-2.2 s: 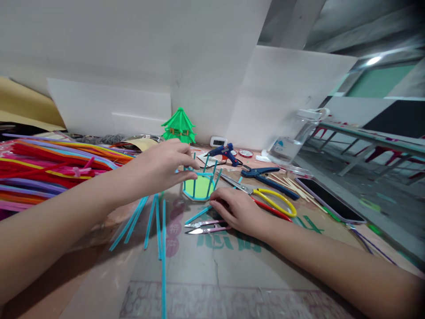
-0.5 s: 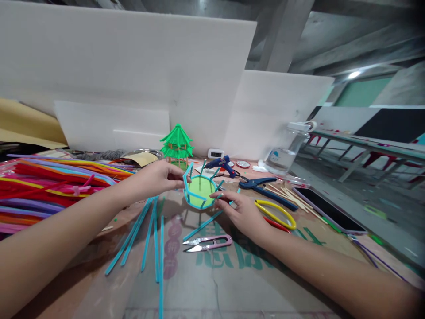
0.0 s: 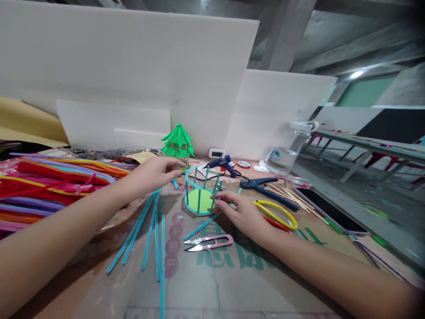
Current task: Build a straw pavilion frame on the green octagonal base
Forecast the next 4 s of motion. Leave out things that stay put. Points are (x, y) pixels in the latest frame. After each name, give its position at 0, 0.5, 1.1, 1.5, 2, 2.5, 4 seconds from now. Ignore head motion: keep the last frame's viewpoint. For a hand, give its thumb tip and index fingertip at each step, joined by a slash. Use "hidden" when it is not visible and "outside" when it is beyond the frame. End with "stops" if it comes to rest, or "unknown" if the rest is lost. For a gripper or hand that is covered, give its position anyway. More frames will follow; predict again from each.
pink thread snips: (210, 243) (210, 243) (210, 243) (210, 243) (210, 243) (210, 243) (230, 185)
left hand: (185, 172)/(187, 170) (199, 189)/(202, 185) (202, 189)/(202, 188) (202, 188)/(203, 185) (199, 181)/(195, 179) (199, 190)/(201, 189) (196, 205)/(195, 209)
right hand: (216, 201)/(213, 202) (216, 200)/(218, 204) (216, 201)/(216, 205) (215, 202)/(216, 206) (214, 203)/(217, 209) (211, 217)/(212, 218) (235, 197)/(224, 180)

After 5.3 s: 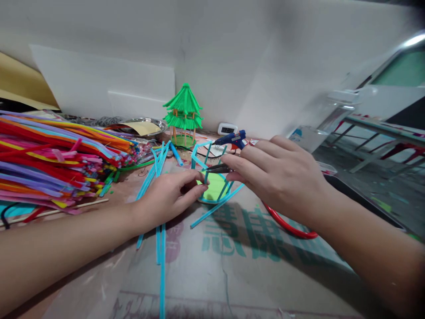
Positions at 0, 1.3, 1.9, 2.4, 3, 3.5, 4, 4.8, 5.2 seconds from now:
green octagonal base with blue posts: (212, 186) (220, 179) (212, 180) (209, 180) (212, 180) (211, 169) (194, 114) (193, 100) (195, 125)
pink thread snips: (220, 168) (223, 169) (230, 160) (240, 146) (230, 160) (230, 166) (216, 198) (211, 200) (213, 218)
left hand: (204, 187)/(199, 193) (198, 181)/(200, 184) (201, 182)/(199, 186) (194, 175)/(188, 176) (195, 179)/(192, 181) (197, 182)/(190, 180) (173, 141)/(168, 138) (175, 135)/(169, 131) (181, 146)/(177, 143)
right hand: (227, 172)/(226, 159) (231, 174)/(229, 160) (237, 168)/(232, 154) (247, 153)/(238, 143) (236, 168)/(230, 155) (235, 178)/(231, 165) (220, 210)/(221, 206) (224, 212)/(213, 199) (219, 240)/(207, 209)

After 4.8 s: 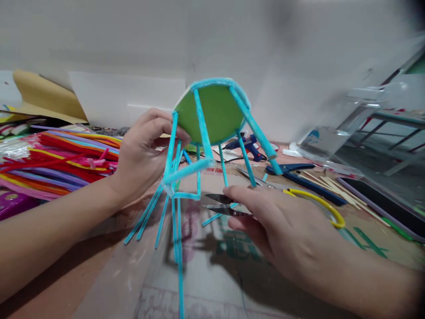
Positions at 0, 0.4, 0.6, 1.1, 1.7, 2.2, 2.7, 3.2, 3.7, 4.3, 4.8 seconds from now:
green octagonal base with blue posts: (210, 117) (210, 136) (212, 160) (213, 170) (214, 173) (217, 176) (217, 176) (217, 176) (217, 176) (223, 186) (221, 184)
pink thread snips: (226, 205) (230, 221) (221, 243) (230, 224) stops
light blue pipe cleaner: (216, 216) (216, 216) (216, 216) (216, 216) (234, 206) (295, 159) (292, 158) (273, 152) (246, 147) (240, 162) (241, 165)
left hand: (190, 144)/(185, 141) (194, 154)/(191, 151) (203, 171)/(194, 168) (203, 177)/(203, 175) (199, 178)/(196, 181) (196, 171)/(196, 166) (230, 159)/(228, 166) (230, 156)/(233, 157) (222, 161)/(223, 147) (210, 165)/(215, 166) (211, 164)/(215, 168)
right hand: (239, 217)/(227, 203) (235, 242)/(223, 213) (223, 257)/(217, 234) (237, 226)/(228, 217) (238, 199)/(234, 203) (299, 160)/(288, 164) (277, 160)/(268, 163) (266, 155)/(259, 156) (242, 147)/(239, 151) (244, 162)/(237, 163) (244, 165)/(237, 166)

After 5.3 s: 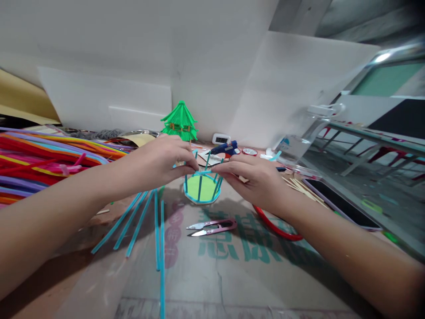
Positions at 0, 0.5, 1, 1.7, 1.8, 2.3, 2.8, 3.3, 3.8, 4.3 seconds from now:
light blue pipe cleaner: (216, 172) (216, 173) (215, 173) (229, 172) (231, 172) (231, 175) (229, 175) (226, 176) stops
left hand: (194, 169)/(197, 172) (200, 170)/(202, 173) (204, 170)/(202, 170) (202, 172)/(200, 175) stops
right hand: (223, 170)/(213, 171) (224, 173)/(214, 175) (224, 174)/(212, 175) (227, 174)/(220, 173) (230, 176)/(224, 175) (230, 178)/(225, 179) (228, 178)/(223, 177) (227, 179)/(224, 178) (229, 177)/(224, 178) (230, 177)/(221, 178)

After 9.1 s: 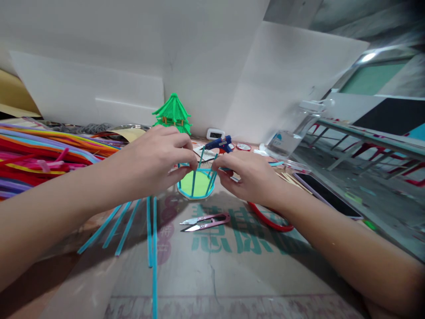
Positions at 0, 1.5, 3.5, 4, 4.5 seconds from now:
light blue pipe cleaner: (218, 170) (234, 165) (281, 88) (212, 110) (243, 157)
scissors with red and yellow handles: (254, 206) (254, 206) (260, 183) (260, 190) (260, 203)
left hand: (191, 165)/(192, 170) (208, 174)/(217, 167) (194, 116)/(189, 127) (203, 132)/(194, 141) (213, 166)/(209, 171)
right hand: (223, 171)/(214, 172) (225, 165)/(220, 168) (254, 184)/(250, 179) unknown

